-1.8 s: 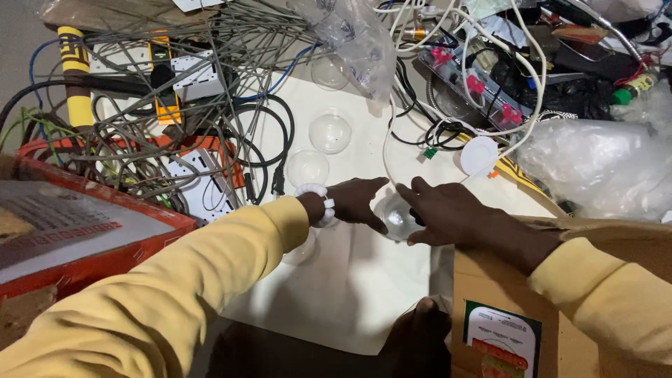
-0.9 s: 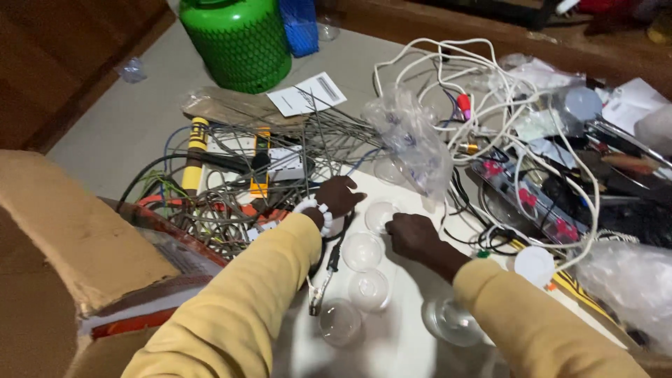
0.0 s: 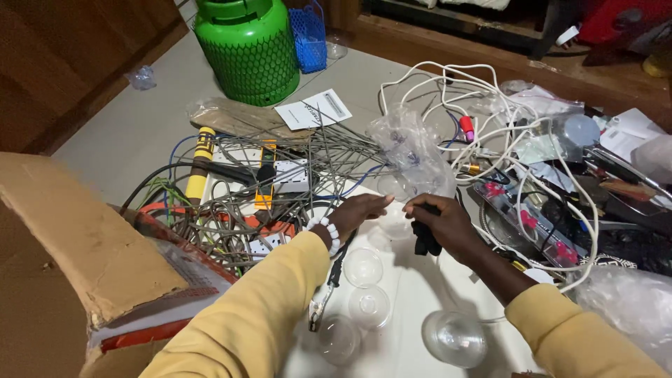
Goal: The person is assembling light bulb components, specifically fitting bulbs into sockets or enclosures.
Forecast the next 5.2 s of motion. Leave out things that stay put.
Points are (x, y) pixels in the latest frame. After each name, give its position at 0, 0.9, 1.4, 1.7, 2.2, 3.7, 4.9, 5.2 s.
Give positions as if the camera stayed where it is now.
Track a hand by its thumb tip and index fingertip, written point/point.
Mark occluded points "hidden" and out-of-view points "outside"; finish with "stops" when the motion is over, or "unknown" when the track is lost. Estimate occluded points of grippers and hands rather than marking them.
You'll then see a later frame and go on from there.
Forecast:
black patterned cloth: (425, 231) (365, 192) (370, 208) (373, 220) hidden (380, 239) (444, 199) (413, 200)
clear plastic bulb dome: (393, 217) hidden hidden hidden hidden hidden (402, 207) hidden
left hand: (389, 203)/(388, 211) (362, 166)/(376, 177) (368, 171)/(382, 191) (372, 177)/(389, 197) (373, 183)/(387, 207) (390, 184)/(405, 205) (398, 181)/(401, 194) (404, 182)/(414, 186)
right hand: (408, 213)/(405, 216) (358, 251)/(360, 201) (363, 266)/(353, 214) (366, 225)/(362, 201) (377, 268)/(356, 224) (386, 241)/(376, 225) (426, 206)/(431, 200) (401, 220)/(417, 180)

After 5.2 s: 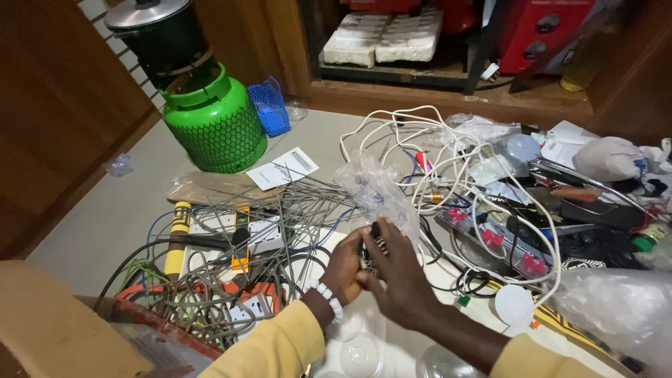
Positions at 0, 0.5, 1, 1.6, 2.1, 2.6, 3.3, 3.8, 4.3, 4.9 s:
black patterned cloth: (373, 246) (375, 237) (387, 237) (379, 219) (373, 243) (374, 227) (373, 190) (382, 189) (367, 224) (354, 225)
clear plastic bulb dome: hidden hidden hidden (367, 234) (363, 227) (359, 221) (374, 228) (379, 229) (374, 211) (368, 211)
left hand: (364, 229)/(375, 230) (353, 215)/(386, 224) (359, 205)/(387, 214) (348, 211)/(372, 213) (364, 216)/(385, 216) (334, 199)/(358, 195) (358, 202)/(379, 201) (358, 191)/(390, 210) (347, 179)/(375, 188) (356, 189)/(368, 186)
right hand: (366, 267)/(372, 227) (379, 253)/(371, 229) (371, 255)/(374, 223) (379, 236)/(377, 205) (371, 237)/(366, 212) (371, 254)/(391, 212) (382, 192)/(378, 169) (391, 198)/(385, 187) (368, 239)/(369, 214) (363, 244)/(359, 223)

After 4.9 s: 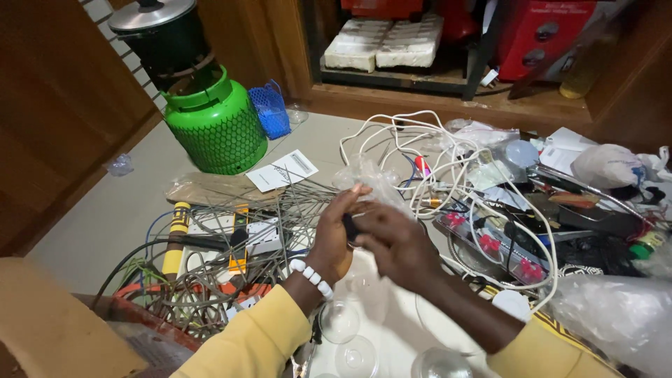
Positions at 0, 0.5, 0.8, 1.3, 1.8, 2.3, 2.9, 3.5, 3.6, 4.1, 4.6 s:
black patterned cloth: (352, 227) (369, 243) (400, 200) (353, 220) (389, 220) (410, 264) (467, 337) hidden hidden hidden (387, 283)
clear plastic bulb dome: (365, 213) (365, 217) (371, 219) (369, 223) (367, 226) (384, 245) (426, 348) (427, 348) (428, 348) (446, 373) (446, 373)
clear plastic bulb dome: (360, 286) (360, 286) (360, 286) (360, 286) (360, 286) (360, 286) (360, 286) (360, 286) (360, 286) (360, 286) (325, 274)
left hand: (354, 191)/(367, 188) (355, 190)/(365, 194) (354, 190)/(373, 196) (345, 189)/(364, 197) (354, 190)/(373, 201) (368, 209)/(390, 221) (411, 296)/(406, 303) (403, 351)/(403, 306) (403, 352)/(403, 307) (352, 290)/(349, 264) (352, 281)/(358, 272)
right hand: (361, 246)/(357, 225) (378, 250)/(371, 237) (400, 216)/(401, 197) (370, 264)/(357, 217) (401, 217)/(388, 206) (397, 245)/(402, 244) (438, 332)/(453, 328) (453, 362)/(427, 310) (456, 363)/(430, 307) (438, 324)/(425, 287) (373, 262)/(386, 264)

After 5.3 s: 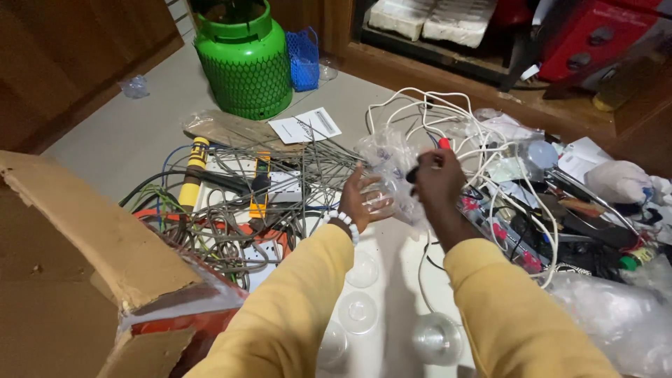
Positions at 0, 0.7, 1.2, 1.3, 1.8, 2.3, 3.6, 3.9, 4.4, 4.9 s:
black patterned cloth: (416, 175) (350, 192) (350, 200) (342, 198) (355, 198) (352, 205) (343, 220) (376, 206) (391, 181) (376, 195)
clear plastic bulb dome: (378, 196) hidden hidden hidden hidden hidden (351, 209) (355, 200) (364, 199) (369, 197)
left hand: (362, 167)/(382, 178) (340, 177)/(354, 181) (346, 178)/(358, 180) (335, 179)/(352, 181) (344, 181)/(361, 183) (347, 186)/(364, 189) (348, 188)/(352, 190) (341, 173)/(352, 186) (350, 177)/(357, 179) (363, 183)/(372, 183)
right hand: (425, 153)/(425, 167) (345, 233)/(343, 203) (335, 234)/(343, 204) (345, 237)/(341, 209) (349, 234)/(350, 212) (339, 241)/(348, 220) (338, 243)/(341, 219) (368, 196)/(364, 199) (388, 183)/(391, 183) (388, 186)/(387, 180)

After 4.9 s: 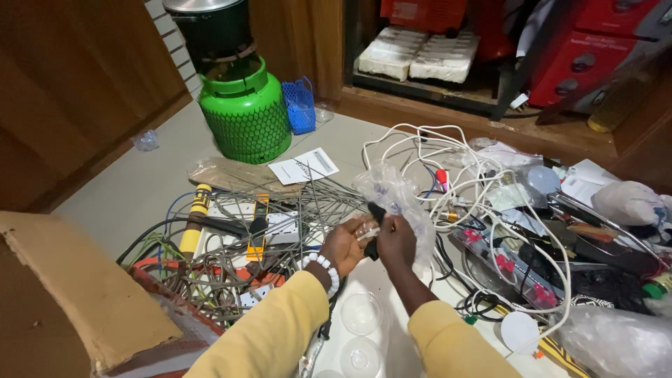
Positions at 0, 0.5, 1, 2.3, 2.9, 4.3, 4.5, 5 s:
black patterned cloth: (375, 229) (371, 251) (376, 271) (389, 258) (372, 234) (365, 292) (403, 272) (355, 277)
clear plastic bulb dome: (364, 231) (365, 239) (367, 242) hidden hidden hidden (376, 272) (362, 268)
left hand: (360, 217)/(369, 217) (351, 206)/(377, 220) (353, 216)/(367, 234) (370, 234)/(399, 246) (345, 255)/(372, 242) (342, 271)/(376, 255) (341, 273)/(360, 255) (328, 272)/(349, 250)
right hand: (386, 219)/(384, 214) (375, 219)/(376, 217) (372, 222)/(372, 222) (374, 284)/(375, 256) (360, 282)/(356, 249) (375, 307)/(368, 283) (417, 251)/(409, 240) (367, 348)/(354, 286)

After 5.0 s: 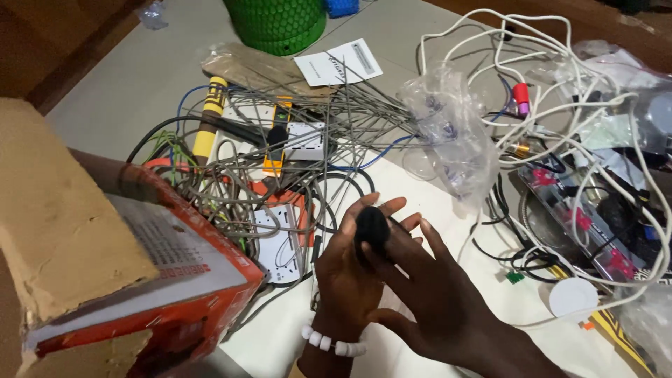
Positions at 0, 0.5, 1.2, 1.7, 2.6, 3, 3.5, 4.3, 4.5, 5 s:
black patterned cloth: (372, 231) (356, 255) (430, 266) (490, 272) (554, 328) (602, 332) (494, 289) (397, 98) (382, 105) (340, 113)
clear plastic bulb dome: (376, 239) (366, 244) (389, 242) (449, 249) (449, 304) (459, 323) (459, 323) hidden hidden hidden
clear plastic bulb dome: (384, 236) (384, 236) (384, 236) (384, 236) (384, 236) (384, 236) (384, 236) (375, 125) (359, 130) (338, 103)
left hand: (337, 220)/(370, 193) (336, 224)/(368, 200) (368, 220)/(382, 201) (422, 237)/(436, 225) (435, 344)/(449, 279) (440, 313)/(435, 265) (377, 223)/(379, 211) (374, 103)/(382, 104) (366, 109)/(374, 113) (340, 76)/(367, 79)
right hand: (374, 318)/(368, 246) (359, 342)/(359, 254) (436, 254)/(425, 236) (457, 256)/(469, 268) (459, 360)/(458, 278) (476, 334)/(477, 271) (466, 297)/(471, 254) (417, 65)/(425, 53) (381, 113)/(393, 98) (350, 171)/(344, 122)

